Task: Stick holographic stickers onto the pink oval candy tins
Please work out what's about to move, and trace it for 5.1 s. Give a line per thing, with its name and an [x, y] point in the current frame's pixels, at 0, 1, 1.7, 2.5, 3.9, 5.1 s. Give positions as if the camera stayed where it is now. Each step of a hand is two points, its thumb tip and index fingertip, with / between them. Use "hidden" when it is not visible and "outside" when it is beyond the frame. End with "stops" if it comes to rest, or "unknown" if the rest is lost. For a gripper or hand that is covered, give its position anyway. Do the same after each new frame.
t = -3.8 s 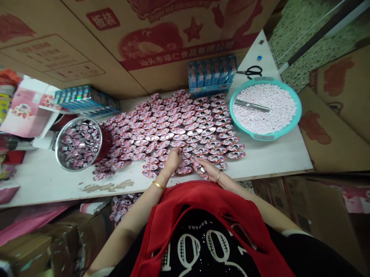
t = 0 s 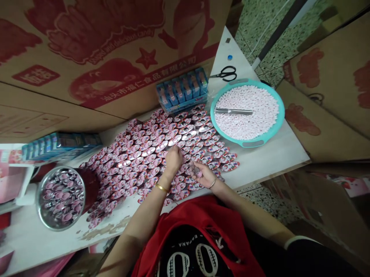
handful of small pink round pieces: [196, 171] [205, 183] [204, 192] hidden hidden hidden
left hand: [179, 152]/[181, 152] [200, 182]/[203, 177] [200, 191]/[200, 189] [193, 178]/[189, 178] [213, 208]/[210, 208] [144, 205]/[146, 203]
right hand: [193, 161]/[191, 164] [202, 165]/[197, 173] [200, 178]/[196, 186] [207, 188]/[195, 178] [208, 182]/[198, 190] [133, 200]/[132, 193]

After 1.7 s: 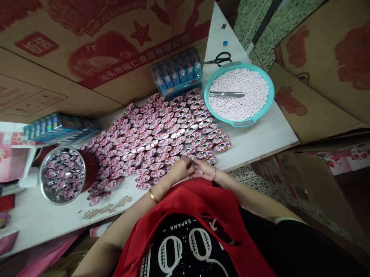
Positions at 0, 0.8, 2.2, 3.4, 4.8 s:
left hand: [192, 167]/[192, 166] [186, 157]/[183, 159] [203, 180]/[200, 181] [139, 178]/[141, 178] [64, 195]/[66, 189]
right hand: [192, 154]/[189, 163] [199, 167]/[188, 158] [198, 156]/[190, 166] [128, 172]/[128, 168] [58, 180]/[50, 183]

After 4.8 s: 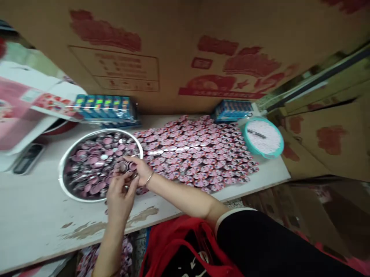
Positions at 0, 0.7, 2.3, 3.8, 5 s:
handful of small pink round pieces: [127, 168] [264, 174] [272, 180] [269, 176] [268, 170]
left hand: [138, 178]/[134, 172] [236, 169]/[234, 170] [247, 176]/[242, 176] [244, 170]/[237, 170] [248, 164]/[243, 164]
right hand: [126, 159]/[118, 160] [261, 168]/[258, 166] [269, 171]/[265, 175] [268, 170]/[263, 172] [268, 161]/[263, 168]

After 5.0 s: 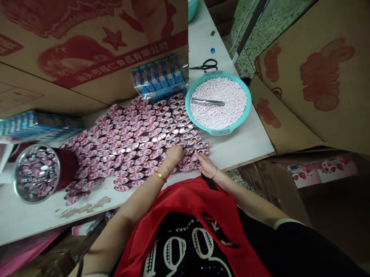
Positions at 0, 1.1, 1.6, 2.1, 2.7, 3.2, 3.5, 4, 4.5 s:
handful of small pink round pieces: [197, 160] [189, 157] [184, 152] [180, 151] [177, 150] hidden hidden hidden hidden
left hand: [187, 151]/[183, 151] [181, 147]/[178, 147] [169, 141]/[169, 142] [172, 142]/[167, 142] [168, 134]/[167, 135] [171, 134]/[167, 134] [177, 149]/[179, 147] [167, 128]/[164, 131] [171, 129]/[170, 128]
right hand: [195, 150]/[195, 157] [188, 141]/[185, 155] [185, 137]/[178, 150] [180, 139]/[175, 151] [173, 142]/[173, 143] [179, 129]/[173, 136] [171, 131]/[172, 139] [182, 121]/[174, 131] [181, 119]/[170, 129]

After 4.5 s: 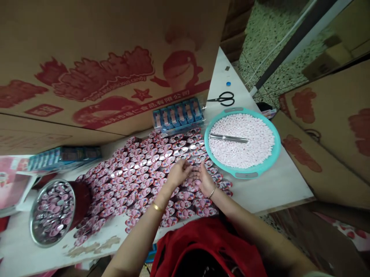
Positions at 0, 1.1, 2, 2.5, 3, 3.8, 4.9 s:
handful of small pink round pieces: hidden hidden hidden [49, 221] [58, 220] [209, 194] [195, 165]
left hand: [191, 167]/[189, 164] [185, 160]/[180, 162] [91, 255]/[97, 253] [35, 247]/[47, 234] [58, 228]/[64, 220] [178, 150]/[177, 150] [178, 143]/[176, 146]
right hand: [204, 159]/[191, 169] [186, 185]/[188, 187] [64, 216]/[62, 214] [41, 212]/[46, 212] [50, 211]/[54, 213] [205, 184]/[204, 180] [192, 154]/[191, 155]

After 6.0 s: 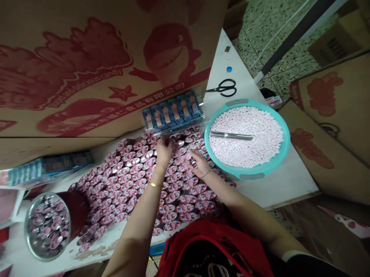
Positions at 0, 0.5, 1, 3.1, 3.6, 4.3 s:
handful of small pink round pieces: [193, 162] [193, 163] hidden [240, 171] [218, 163] [213, 167]
left hand: [173, 141]/[172, 139] [174, 137]/[169, 135] [190, 148]/[189, 149] [193, 131]/[189, 134] [208, 150]/[207, 146] [194, 140]/[188, 142]
right hand: [189, 151]/[191, 152] [189, 152]/[191, 154] [193, 146]/[193, 150] [237, 161]/[230, 163] [217, 153]/[203, 150] [212, 157]/[204, 155]

